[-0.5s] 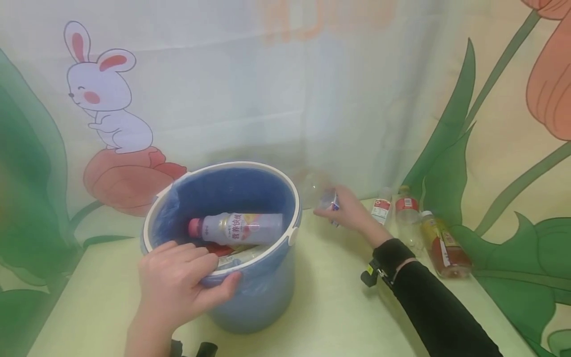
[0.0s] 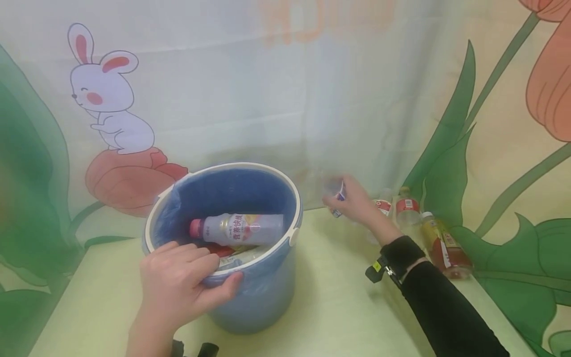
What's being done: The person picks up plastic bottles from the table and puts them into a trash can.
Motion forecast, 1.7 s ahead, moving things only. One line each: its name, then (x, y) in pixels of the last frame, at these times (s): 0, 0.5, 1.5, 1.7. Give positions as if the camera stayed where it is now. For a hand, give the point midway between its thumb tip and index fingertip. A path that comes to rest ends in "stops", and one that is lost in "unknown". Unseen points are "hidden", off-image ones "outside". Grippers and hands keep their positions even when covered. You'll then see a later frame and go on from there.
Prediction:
clear bottle with blue label: (335, 195) (324, 158) (239, 170) (227, 186)
right hand: (317, 187) (308, 156) (230, 169) (222, 182)

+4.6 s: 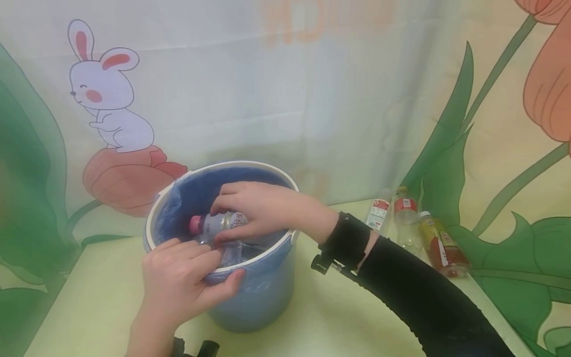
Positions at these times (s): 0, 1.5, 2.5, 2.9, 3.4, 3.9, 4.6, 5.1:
right hand: (220, 222) (355, 181) (360, 203) (360, 205) (356, 210) (353, 212) stops

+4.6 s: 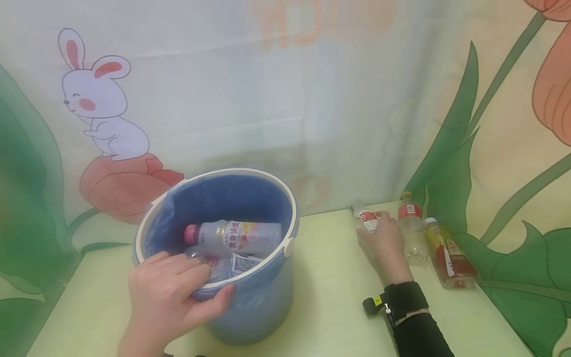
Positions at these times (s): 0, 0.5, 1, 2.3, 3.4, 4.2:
clear bottle with white and red label: (369, 222) (369, 223) (368, 220) (365, 208) (350, 177) (237, 162)
right hand: (354, 218) (353, 217) (352, 213) (352, 198) (336, 168) (241, 164)

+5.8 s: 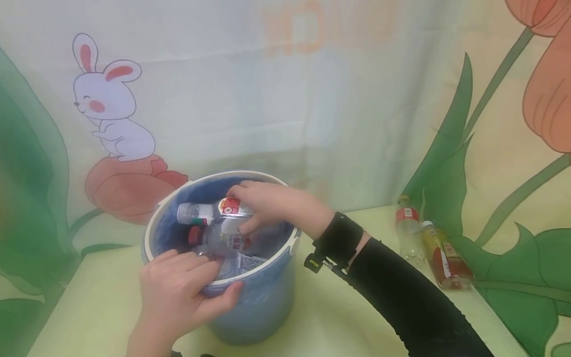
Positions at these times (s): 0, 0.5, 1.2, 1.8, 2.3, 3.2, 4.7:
right hand: (235, 210) (231, 207) (229, 195) (281, 168) (341, 185) (364, 198) (383, 218)

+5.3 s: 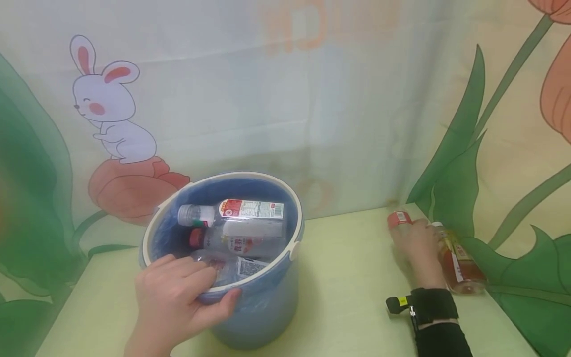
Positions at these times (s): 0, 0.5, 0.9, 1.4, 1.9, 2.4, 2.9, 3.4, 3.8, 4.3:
cola bottle with red label and yellow cap: (403, 227) (396, 229) (394, 229) (392, 227) (390, 226) (394, 215) (393, 201) (380, 184) (337, 151) (237, 150)
right hand: (387, 222) (380, 224) (377, 225) (376, 224) (374, 220) (376, 209) (377, 197) (367, 182) (333, 155) (270, 156)

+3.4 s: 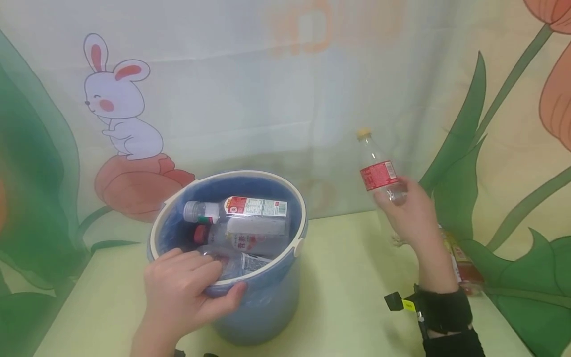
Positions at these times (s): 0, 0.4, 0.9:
cola bottle with red label and yellow cap: (383, 183) (345, 150) (274, 142)
right hand: (369, 183) (336, 155) (276, 155)

